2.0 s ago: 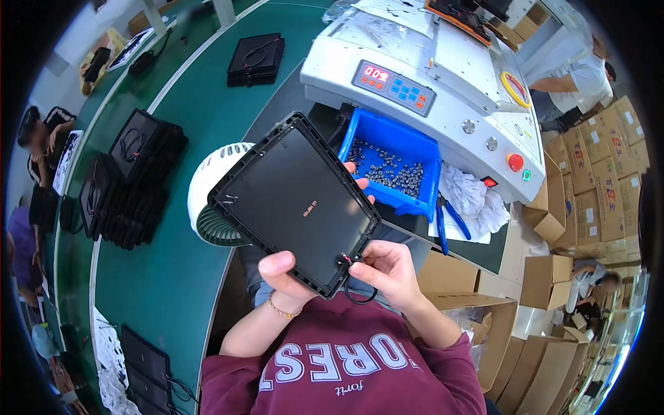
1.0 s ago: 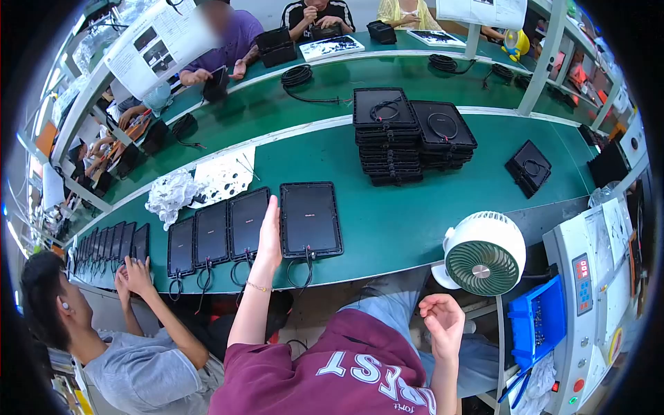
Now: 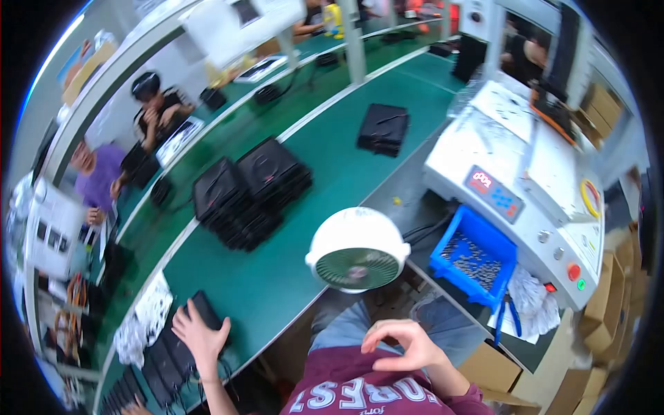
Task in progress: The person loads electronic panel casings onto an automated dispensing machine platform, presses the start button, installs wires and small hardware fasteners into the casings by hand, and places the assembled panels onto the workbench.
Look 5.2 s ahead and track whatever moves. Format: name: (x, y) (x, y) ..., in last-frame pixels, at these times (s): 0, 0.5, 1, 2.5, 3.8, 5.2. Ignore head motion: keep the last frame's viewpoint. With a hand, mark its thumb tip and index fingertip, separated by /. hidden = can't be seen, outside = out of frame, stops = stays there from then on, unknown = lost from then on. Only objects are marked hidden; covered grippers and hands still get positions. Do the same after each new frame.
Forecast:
black panel casing with cable: (384, 126) (385, 125) (374, 121) (409, 218) (568, 217) (553, 145)
black panel casing with cable: (555, 112) (555, 112) (555, 112) (555, 112) (555, 112) (432, 91)
left hand: (223, 321)/(190, 301) (369, 124)/(357, 120) (355, 112)/(357, 117) (399, 238)/(385, 193) (524, 132)/(505, 146) (474, 98)/(408, 41)
right hand: (375, 364)/(368, 347) (511, 280)/(509, 275) (470, 275)/(470, 266) (430, 295)/(428, 281) (561, 295)/(585, 210) (532, 136)/(567, 151)

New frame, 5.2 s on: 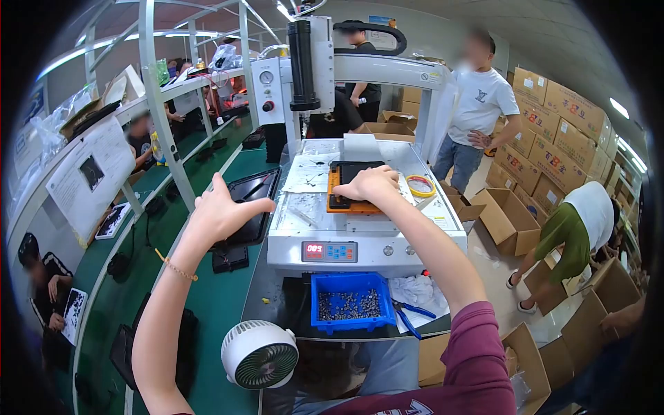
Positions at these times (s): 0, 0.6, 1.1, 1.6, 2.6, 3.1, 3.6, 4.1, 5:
black panel casing with cable: (245, 207) (260, 236) (258, 250) (266, 264) (375, 338) (385, 358) (356, 343) (322, 337) (315, 341)
left hand: (267, 208)/(212, 180) (279, 240)/(228, 202) (286, 258)/(234, 215) (290, 277)/(237, 224) (395, 348)/(343, 292) (349, 334)/(411, 334) (329, 340)/(376, 323) (311, 351)/(335, 311) (301, 358)/(323, 312)
right hand: (335, 191)/(372, 177) (363, 161)/(370, 169) (356, 169)/(360, 169) (451, 241)/(451, 234) (416, 300)/(395, 290) (426, 313)/(414, 297) (436, 350)/(425, 341) (379, 377)/(371, 363) (356, 372)/(354, 370)

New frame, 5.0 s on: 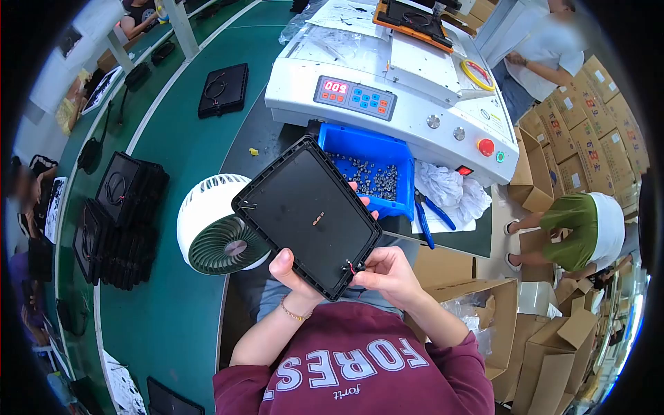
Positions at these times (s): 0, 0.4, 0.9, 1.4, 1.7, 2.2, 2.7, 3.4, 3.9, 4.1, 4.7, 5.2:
black panel casing with cable: (307, 218) (299, 220) (280, 223) (292, 241) (197, 295) (167, 368) (163, 361) (149, 360) stops
black panel casing with cable: (223, 88) (223, 88) (223, 88) (223, 88) (223, 88) (223, 88) (223, 88) (223, 88) (219, 85) (203, 59) (212, 62) (343, 164)
left hand: (282, 247)/(329, 177) (275, 259)/(320, 180) (250, 271)/(297, 179) (265, 300)/(312, 199) (160, 375)/(171, 265) (147, 398)/(155, 367) (169, 343)/(143, 376) (202, 110)/(196, 113) (190, 87)/(187, 95) (178, 77)/(180, 75) (150, 87)/(163, 53) (341, 186)/(309, 147)
right hand: (353, 277)/(351, 273) (350, 272)/(349, 267) (345, 271)/(341, 271) (347, 281)/(343, 273) (284, 327)/(265, 294) (264, 308)/(251, 286) (292, 297)/(282, 282) (419, 212)/(418, 201) (419, 176)/(416, 168) (366, 170)/(361, 163) (368, 167)/(365, 157) (420, 239)/(420, 228)

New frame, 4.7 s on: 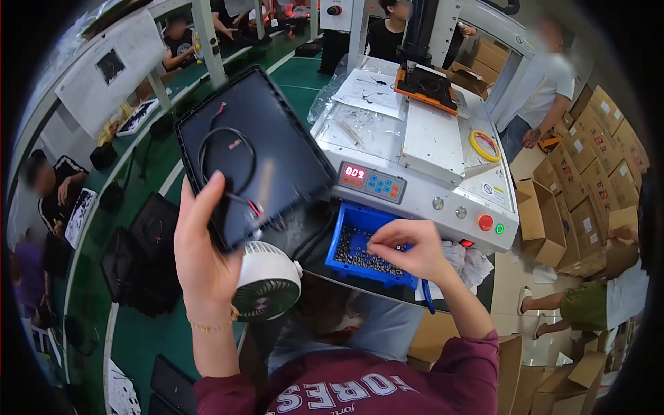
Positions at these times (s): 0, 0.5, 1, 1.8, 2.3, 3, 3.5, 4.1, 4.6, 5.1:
black panel casing with cable: (254, 156) (356, 246) (356, 254) (350, 254) (355, 254) (151, 211) (161, 216) stops
small metal fastener: hidden (401, 305) (378, 310) (373, 310) (375, 314) hidden hidden hidden hidden hidden
left hand: (210, 185)/(218, 153) (351, 270)/(329, 236) (344, 277)/(321, 238) (336, 270)/(321, 241) (334, 269)/(322, 241) (142, 214)/(118, 215) (140, 226)/(130, 214) (248, 157)/(233, 160) (254, 165)/(236, 162) (247, 162)/(244, 169)
right hand: (376, 248)/(374, 240) (410, 311)/(408, 305) (391, 314)/(382, 308) (381, 318)/(379, 303) (375, 321)/(378, 307) (380, 293)/(393, 266) (397, 273)/(399, 258) (367, 262)/(367, 256) (376, 250)/(375, 241) (395, 241)/(389, 232)

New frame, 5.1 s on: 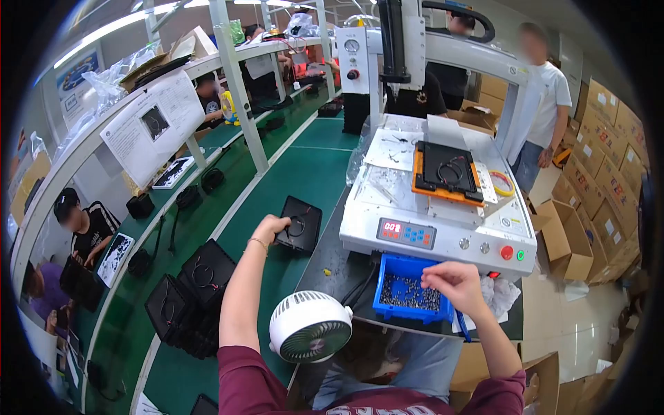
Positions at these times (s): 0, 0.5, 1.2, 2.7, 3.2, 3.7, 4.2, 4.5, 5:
black panel casing with cable: (449, 170) (449, 170) (449, 170) (460, 168) (405, 149) (380, 185) (421, 214) (470, 260) (460, 319)
black panel casing with cable: (299, 224) (315, 211) (394, 286) (538, 207) (450, 164) (450, 171) (448, 162) stops
small metal fastener: hidden (450, 294) (411, 337) hidden hidden hidden hidden hidden hidden
left hand: (290, 222)/(287, 228) (282, 216)/(289, 212) (383, 300)/(380, 280) (480, 171)/(429, 141) (428, 143)/(366, 131) (401, 186)/(335, 155) (426, 217)/(372, 166) (478, 276)/(424, 202) (447, 307)/(427, 282)
right hand: (430, 280)/(426, 273) (451, 305)/(451, 293) (429, 352)/(420, 340) (539, 237)/(549, 196) (432, 171)/(469, 147) (436, 144)/(459, 147) (517, 274)/(527, 257) (516, 278)/(528, 261) (496, 309)/(483, 300)

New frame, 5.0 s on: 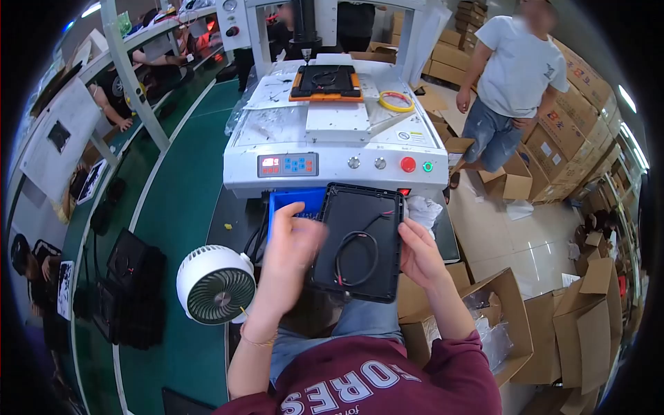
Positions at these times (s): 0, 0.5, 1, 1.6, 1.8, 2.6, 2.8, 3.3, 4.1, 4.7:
black panel casing with cable: (358, 242) (348, 275) (280, 259) (267, 260) (264, 263) (239, 295) (204, 332) (183, 389) (173, 402) hidden
left hand: (312, 224)/(303, 206) (305, 272)/(360, 262) (264, 281)/(305, 238) (245, 275)/(280, 228) (250, 283)/(279, 231) (243, 319)/(252, 257) (223, 357)/(211, 289) (182, 407)/(173, 381) outside outside
right hand: (402, 224)/(384, 216) (382, 263)/(370, 249) (399, 303)/(403, 291) (335, 319)/(330, 313) (328, 306)/(329, 310) (310, 313)/(306, 310) (280, 330)/(274, 326) (216, 341)/(206, 339) (193, 372)/(195, 372) (257, 332)/(254, 323)

